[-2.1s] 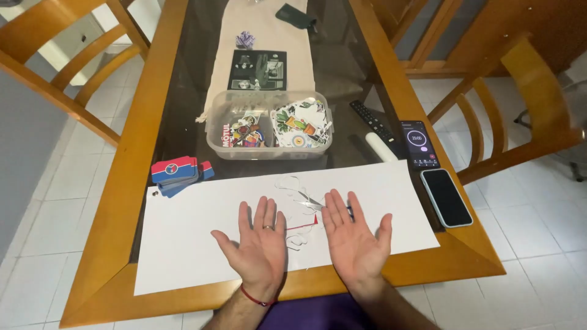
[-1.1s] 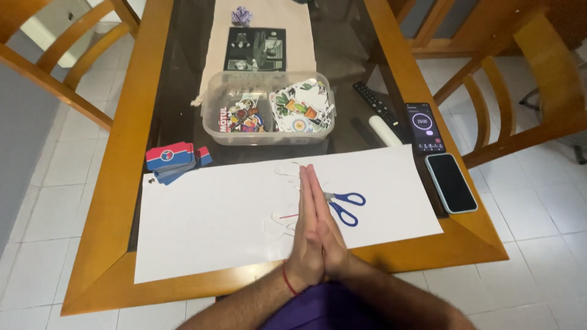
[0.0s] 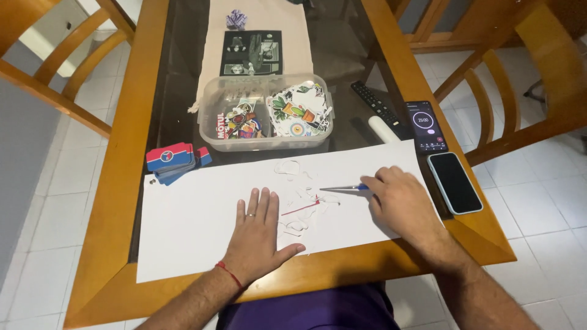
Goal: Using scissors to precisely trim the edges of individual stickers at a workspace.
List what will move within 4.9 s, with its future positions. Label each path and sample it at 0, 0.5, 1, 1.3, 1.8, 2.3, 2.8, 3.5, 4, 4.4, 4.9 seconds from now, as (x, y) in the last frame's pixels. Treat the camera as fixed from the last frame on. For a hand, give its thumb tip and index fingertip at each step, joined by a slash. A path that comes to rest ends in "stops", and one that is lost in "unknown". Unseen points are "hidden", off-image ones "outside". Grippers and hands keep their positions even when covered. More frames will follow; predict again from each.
blue-handled scissors: (356, 188) (353, 176) (338, 184) (341, 195) (322, 182) (305, 181) (300, 183) stops
potted cactus sticker: (302, 113) (302, 113) (302, 114) (288, 102) (274, 156) (271, 157) (280, 166) (281, 167) (280, 167) (276, 166) (274, 164)
left hand: (303, 247)/(273, 196) (287, 110)/(279, 106) (303, 116)/(291, 103) (293, 105)/(291, 101) (280, 154)/(281, 143) (275, 155)/(278, 147) (289, 162)/(282, 149) (291, 165)/(283, 150) (288, 164)/(280, 148) (286, 161)/(277, 144) (283, 161)/(274, 141)
right hand: (371, 194)/(364, 180) (371, 175)/(362, 164) (352, 183)/(336, 174) (352, 205)/(337, 210) (318, 211)/(308, 179) (306, 206)/(295, 178) (302, 205)/(290, 189) (300, 204)/(292, 207) (299, 205)/(289, 199) (301, 203)/(291, 181) (300, 205)/(292, 181)

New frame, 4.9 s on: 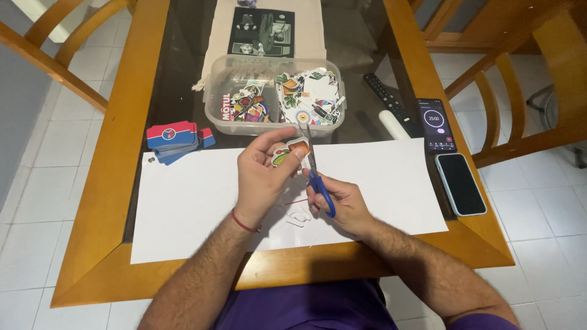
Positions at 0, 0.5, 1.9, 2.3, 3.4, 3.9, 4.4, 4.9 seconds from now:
potted cactus sticker: (290, 153) (287, 153) (285, 156) (283, 155) (295, 140) (301, 144) (299, 143) (295, 142)
left hand: (302, 150)/(292, 129) (300, 151)/(292, 128) (298, 158)/(291, 128) (296, 159)/(288, 126) (295, 146)/(300, 155) (306, 151)/(308, 160) (304, 150)/(298, 161) (299, 152)/(292, 158)

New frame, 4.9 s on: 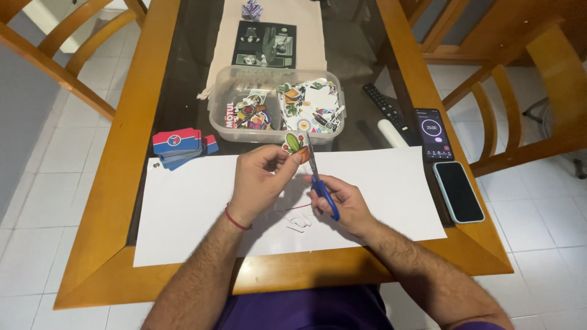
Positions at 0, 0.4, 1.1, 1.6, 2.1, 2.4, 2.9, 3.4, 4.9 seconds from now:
potted cactus sticker: (296, 148) (295, 148) (295, 148) (302, 153) stops
left hand: (300, 157)/(293, 163) (298, 157)/(292, 164) (298, 157)/(292, 165) (302, 162)/(295, 170) (302, 161)/(295, 171) (305, 164)/(298, 173) (306, 164)/(301, 174) (308, 165)/(308, 173) (303, 163)/(300, 168)

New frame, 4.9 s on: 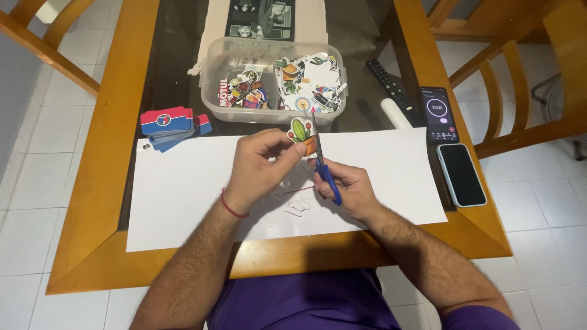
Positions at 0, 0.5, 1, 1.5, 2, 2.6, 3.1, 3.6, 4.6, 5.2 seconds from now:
blue-handled scissors: (321, 162) (321, 162) (323, 164) (324, 163) (325, 165) (330, 171) (465, 112) (449, 107) (325, 181) (324, 175)
potted cactus sticker: (304, 137) (306, 128) (307, 133) (308, 133) (306, 133) (302, 131) (285, 118) (288, 121) (279, 116) (277, 110)
left hand: (303, 146)/(300, 151) (303, 137)/(308, 141) (305, 138)/(306, 144) (304, 138)/(305, 144) (303, 141)/(302, 146) (298, 139)/(298, 143) (285, 124)/(287, 131) (289, 128)/(291, 134) (275, 124)/(273, 118) (268, 119)/(267, 110)
right hand: (318, 186)/(312, 161) (316, 185)/(310, 160) (325, 187)/(311, 161) (326, 186)/(311, 161) (329, 186)/(316, 163) (333, 192)/(319, 162) (452, 122)/(461, 109) (441, 119)/(450, 109) (326, 206)/(312, 177) (328, 201)/(312, 175)

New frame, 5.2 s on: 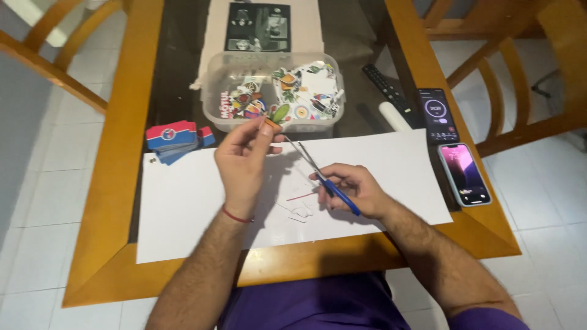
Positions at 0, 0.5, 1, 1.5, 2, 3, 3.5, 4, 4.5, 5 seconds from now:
potted cactus sticker: (276, 119) (291, 128) (308, 138) (306, 139) (310, 143) (312, 146) (312, 145) (312, 149) stops
left hand: (268, 128)/(266, 120) (283, 137)/(281, 126) (298, 148)/(289, 128) (296, 148)/(285, 126) (300, 152)/(287, 127) (302, 155)/(290, 129) (303, 150)/(298, 143) (303, 151)/(302, 151) (303, 151)/(302, 152) (308, 157)/(306, 159)
right hand: (329, 205)/(313, 180) (334, 195)/(314, 176) (330, 192)/(317, 168) (329, 191)/(317, 165) (332, 195)/(312, 172) (332, 194)/(315, 172) (329, 196)/(314, 173) (331, 197)/(312, 175) (330, 196)/(311, 175) (331, 196)/(314, 170)

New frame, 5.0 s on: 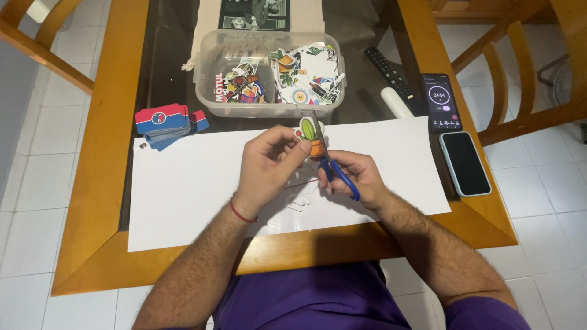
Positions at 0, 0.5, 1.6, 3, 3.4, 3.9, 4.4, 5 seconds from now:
potted cactus sticker: (311, 138) (313, 141) (311, 141) (306, 147) (311, 153) (311, 152) (315, 152) (320, 152)
left hand: (308, 144)/(305, 146) (328, 150)/(326, 155) (313, 146)/(308, 152) (299, 138)/(301, 145) (308, 142)/(307, 151) (306, 142)/(307, 151) (307, 143)/(308, 159) (318, 148)/(313, 165)

